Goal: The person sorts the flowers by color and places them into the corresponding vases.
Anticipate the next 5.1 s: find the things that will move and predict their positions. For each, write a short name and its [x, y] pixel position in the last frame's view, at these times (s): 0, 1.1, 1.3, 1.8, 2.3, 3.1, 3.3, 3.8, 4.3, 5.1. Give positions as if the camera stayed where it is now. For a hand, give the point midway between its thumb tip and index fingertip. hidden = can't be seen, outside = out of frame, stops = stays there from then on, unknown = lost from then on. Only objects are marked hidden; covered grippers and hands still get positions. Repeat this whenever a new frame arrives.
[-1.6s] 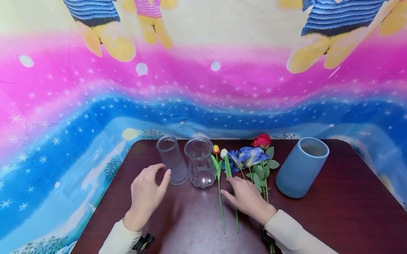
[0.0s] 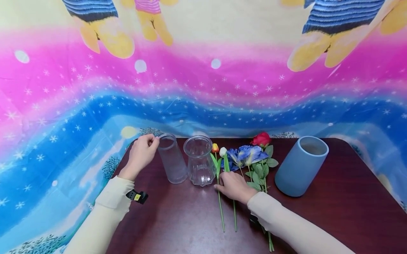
yellow-orange tulip: [218, 181] [222, 182] [223, 181] [224, 177] [225, 174] [229, 170] [229, 169] [232, 165] [236, 159] [249, 144]
right hand: [221, 188] [228, 184] [228, 182] [230, 180] [230, 179] [232, 175] [232, 175] [234, 174] [236, 165] [240, 151]

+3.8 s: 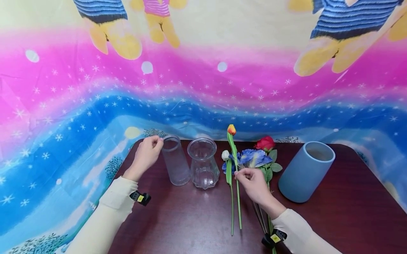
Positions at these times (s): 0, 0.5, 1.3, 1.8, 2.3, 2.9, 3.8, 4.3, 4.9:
yellow-orange tulip: [237, 169] [241, 162] [254, 147] [257, 141] [260, 131] [249, 117] [220, 110] [201, 110] [186, 116]
right hand: [237, 177] [240, 169] [245, 155] [241, 150] [239, 142] [225, 131] [201, 125] [187, 129] [177, 137]

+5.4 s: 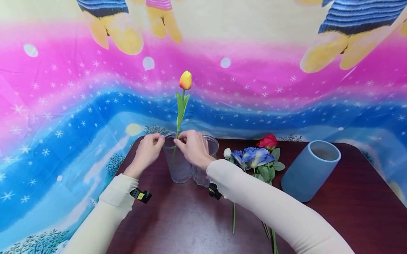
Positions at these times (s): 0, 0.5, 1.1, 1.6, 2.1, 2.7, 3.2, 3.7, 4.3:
yellow-orange tulip: [181, 117] [181, 125] [179, 128] [178, 138] stops
right hand: [175, 140] [175, 141] [174, 141] [176, 139] [185, 139] [207, 140] [222, 146] [233, 157] [240, 173]

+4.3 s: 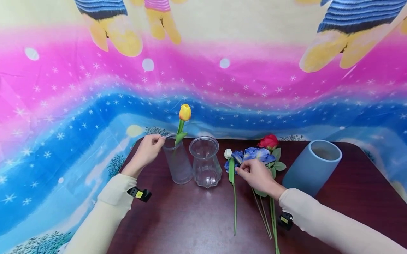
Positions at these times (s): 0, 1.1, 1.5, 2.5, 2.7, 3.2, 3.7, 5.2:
white tulip: [233, 185] [233, 185] [234, 185] [236, 184] [235, 182] [233, 175] [234, 167] [240, 154]
right hand: [240, 173] [238, 192] [238, 193] [242, 188] [241, 186] [239, 179] [241, 172] [240, 162]

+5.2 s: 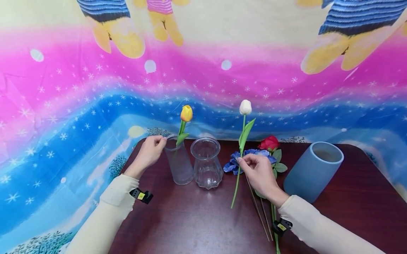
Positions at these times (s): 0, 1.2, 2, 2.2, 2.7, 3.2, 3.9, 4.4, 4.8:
white tulip: [241, 155] [247, 140] [245, 131] [244, 130] [235, 127] [225, 124] [217, 114] [207, 112] [196, 116]
right hand: [241, 163] [242, 151] [235, 144] [232, 143] [220, 140] [210, 136] [199, 127] [191, 124] [184, 124]

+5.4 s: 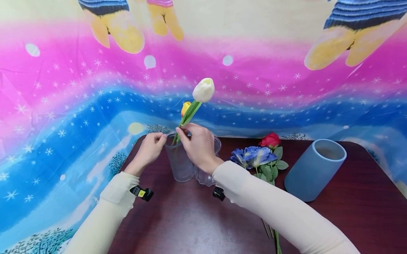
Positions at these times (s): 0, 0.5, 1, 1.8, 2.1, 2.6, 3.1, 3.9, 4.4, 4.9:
white tulip: [186, 120] [182, 123] [181, 125] [176, 130] [173, 134] [179, 140] stops
right hand: [178, 128] [178, 133] [176, 137] [176, 144] [174, 146] [174, 147] [175, 143] [187, 143] [201, 141] [212, 143]

